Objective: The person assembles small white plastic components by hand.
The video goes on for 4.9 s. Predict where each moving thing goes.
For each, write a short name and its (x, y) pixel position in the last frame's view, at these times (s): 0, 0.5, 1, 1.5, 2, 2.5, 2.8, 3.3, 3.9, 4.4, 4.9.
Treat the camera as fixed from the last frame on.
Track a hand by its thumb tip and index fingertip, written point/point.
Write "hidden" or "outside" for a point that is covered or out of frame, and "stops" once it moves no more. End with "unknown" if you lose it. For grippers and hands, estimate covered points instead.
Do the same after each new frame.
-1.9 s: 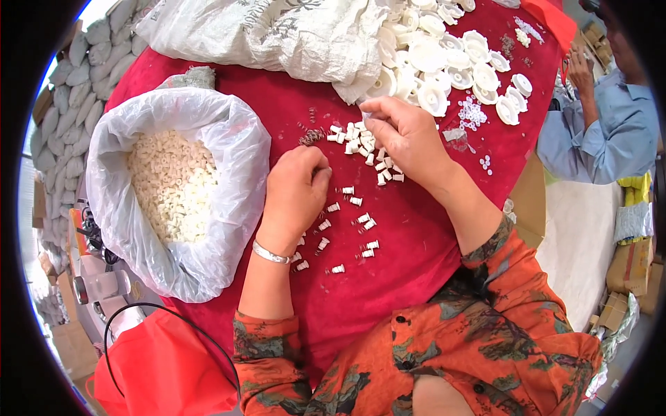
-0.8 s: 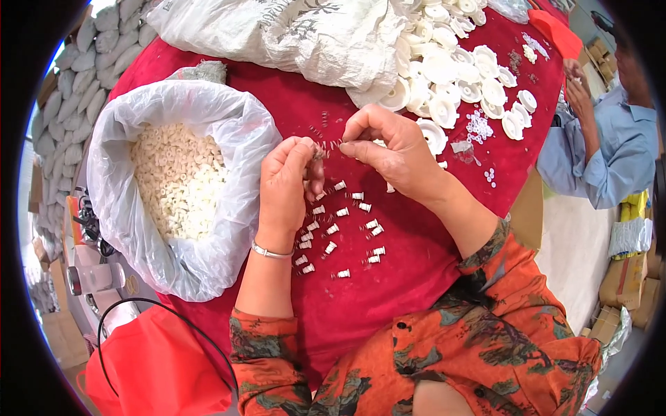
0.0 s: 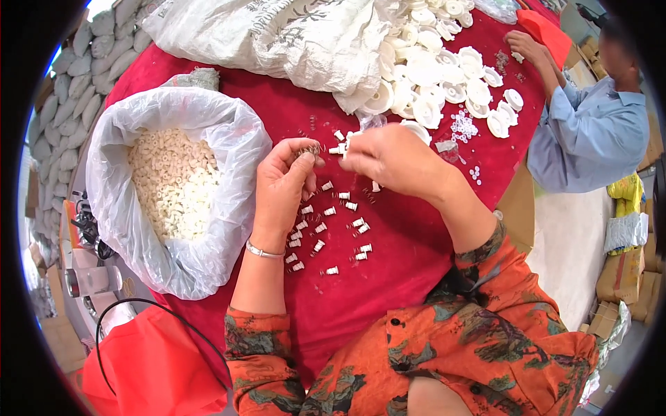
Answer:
tangled bunch of metal springs: (308, 153) (317, 150) (322, 156) (317, 141) (320, 142) stops
small white plastic plug: hidden hidden hidden hidden hidden hidden hidden hidden (347, 153) (333, 156) (332, 155)
small metal spring: hidden hidden hidden hidden hidden (302, 150) (306, 150) (316, 155) (320, 158) (327, 159) (318, 156)
left hand: (310, 155)/(316, 145) (305, 145)/(317, 158) (314, 151)/(321, 156) (298, 145)/(308, 152) (316, 152)/(317, 153) (295, 152)/(296, 149) (301, 151)/(303, 149) (310, 158)/(311, 151) (312, 159)/(313, 150) (320, 159)/(324, 151) (322, 159)/(323, 149)
right hand: (350, 169)/(357, 163) (332, 150)/(331, 143) (331, 148)/(336, 150) (333, 151)/(331, 146) (331, 156)/(324, 146) (344, 152)/(343, 142) (357, 147)/(355, 138) (356, 154)/(359, 150) (348, 158)/(341, 150) (341, 147)/(339, 152) (343, 138)/(340, 154)

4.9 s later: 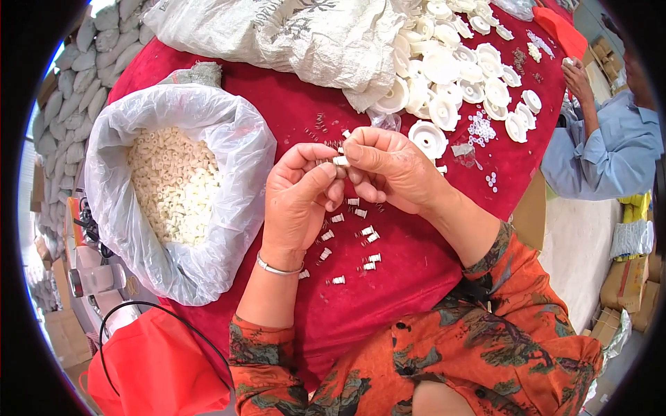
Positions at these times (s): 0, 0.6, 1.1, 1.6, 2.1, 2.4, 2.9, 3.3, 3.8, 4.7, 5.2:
small metal spring: hidden hidden hidden hidden hidden hidden (328, 156) (336, 160) (338, 167) hidden hidden
left hand: (329, 165)/(330, 154) (341, 171)/(339, 160) (313, 180)/(314, 172) (315, 165)/(316, 160) (347, 181)/(343, 171) (338, 178)/(336, 169) (321, 164)/(328, 150) (328, 165)/(331, 155) (330, 165)/(334, 156) (308, 173)/(308, 169) (327, 163)/(329, 150)
right hand: (353, 144)/(349, 160) (346, 150)/(346, 170) (345, 178)/(346, 172) (360, 150)/(359, 143) (362, 165)/(360, 153) (370, 161)/(371, 151) (371, 158)/(369, 152) (362, 152)/(355, 153) (354, 156)/(348, 155) (354, 159)/(353, 149) (353, 154)/(351, 149)

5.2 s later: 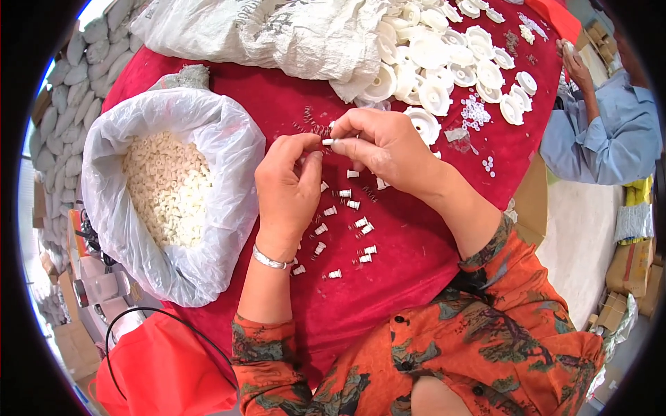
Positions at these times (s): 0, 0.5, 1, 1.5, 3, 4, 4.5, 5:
small white plastic plug: (328, 141) (334, 143) (337, 153) (333, 155) hidden hidden hidden hidden
small white plastic plug: hidden hidden hidden hidden (347, 142) (336, 131) (333, 132) (332, 135)
left hand: (316, 157)/(317, 144) (328, 156)/(326, 152) (328, 157)/(330, 150) (329, 159)/(329, 152) (288, 141)/(290, 126) (322, 146)/(328, 137) (320, 143)/(328, 133) (326, 143)/(326, 134)
right hand: (341, 145)/(339, 141) (340, 133)/(342, 139) (338, 138)/(338, 146) (332, 139)/(328, 143) (352, 145)/(355, 136) (344, 129)/(339, 128) (339, 132)/(335, 131) (342, 134)/(343, 134)

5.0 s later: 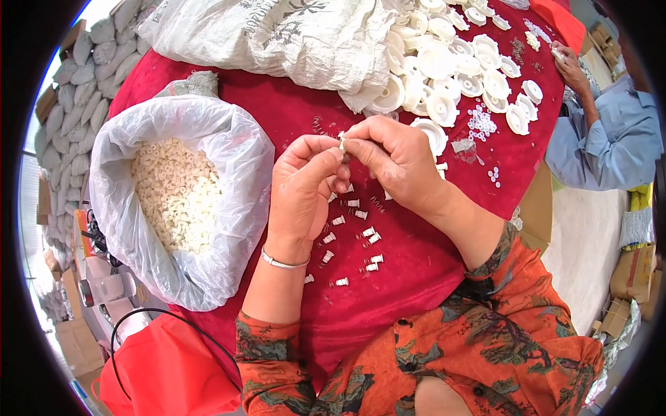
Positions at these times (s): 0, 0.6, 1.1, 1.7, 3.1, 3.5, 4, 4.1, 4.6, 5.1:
tangled bunch of metal springs: (327, 140) (327, 140) (334, 142) (339, 142) (336, 146) (336, 159) (337, 148) (338, 152) (341, 149) (339, 144)
small white plastic plug: (333, 157) (333, 157) (347, 156) hidden hidden hidden hidden hidden hidden hidden
left hand: (336, 154)/(336, 145) (313, 153)/(311, 151) (320, 152)/(321, 138) (334, 147)/(332, 139) (324, 146)/(329, 143) (331, 148)/(335, 153) (325, 144)/(329, 145) (324, 145)/(329, 147) (334, 149)/(331, 145) (330, 149)/(328, 139)
right hand: (352, 146)/(353, 145) (353, 145)/(345, 129) (357, 160)/(360, 157) (347, 143)/(345, 142) (347, 148)/(351, 151) (347, 152)/(347, 147) (351, 150)/(347, 143) (352, 150)/(349, 142) (350, 142)/(348, 148) (353, 141)/(346, 140)

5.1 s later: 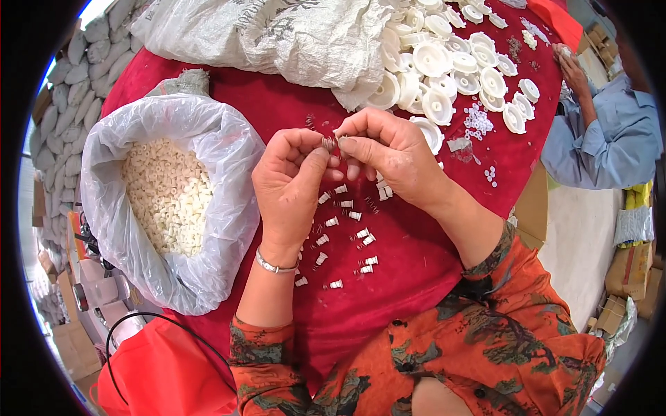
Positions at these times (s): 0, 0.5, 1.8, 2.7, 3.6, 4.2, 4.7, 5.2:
tangled bunch of metal springs: (331, 144) (335, 149) (338, 150) (334, 151) (342, 146) (342, 151) (337, 147) (353, 128)
left hand: (322, 149)/(319, 139) (327, 156)/(324, 146) (327, 151)/(327, 148) (328, 153)/(328, 142) (301, 135)/(314, 162) (321, 142)/(324, 142) (316, 136)/(331, 157) (307, 141)/(318, 160)
right hand: (345, 140)/(338, 140) (346, 140)/(346, 150) (353, 145)/(340, 140) (343, 139)/(340, 142) (357, 146)/(351, 141) (349, 134)/(342, 138) (353, 150)/(350, 141) (362, 135)/(360, 123)

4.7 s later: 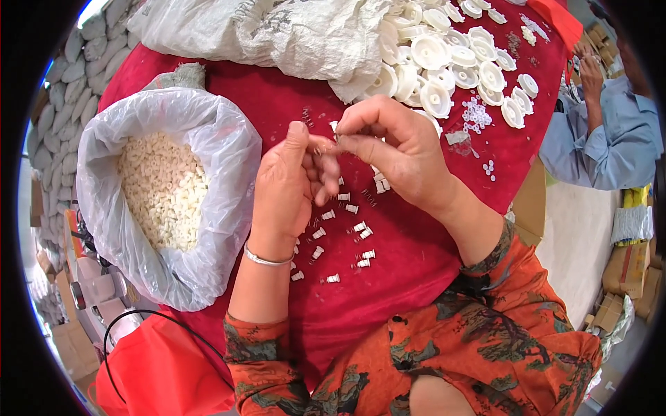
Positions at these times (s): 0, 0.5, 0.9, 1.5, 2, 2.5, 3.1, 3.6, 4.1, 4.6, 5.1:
tangled bunch of metal springs: (335, 138) (351, 119) hidden hidden hidden hidden hidden hidden hidden hidden hidden
small white plastic plug: hidden (345, 129) (345, 129) (348, 131) (338, 153) (334, 153) (307, 161) hidden hidden hidden hidden
small metal spring: hidden hidden (307, 132) (316, 140) (329, 154) (327, 154) hidden hidden hidden hidden hidden
small white plastic plug: hidden hidden hidden hidden hidden hidden hidden (354, 132) (345, 138) (336, 142) hidden
small metal spring: hidden (342, 150) (342, 150) (342, 150) (342, 150) (342, 150) (342, 150) (335, 142) (336, 144) (329, 142) hidden
left hand: (313, 127)/(328, 149) (304, 132)/(316, 152) (299, 135)/(299, 130) (306, 141)/(310, 134) (319, 149)/(325, 145) (323, 149)/(327, 143) (307, 159)/(304, 151) (326, 148)/(326, 140) (331, 144)/(334, 135) (339, 143)/(337, 135) (338, 166)/(341, 157)
right hand: (351, 142)/(348, 132) (360, 126)/(358, 114) (356, 160)/(358, 151) (360, 131)/(360, 127) (344, 153)/(346, 158) (341, 147)/(342, 158) (365, 133)/(364, 125) (367, 139)/(365, 130) (351, 130)/(341, 125) (345, 130)/(335, 130) (371, 136)/(370, 130)

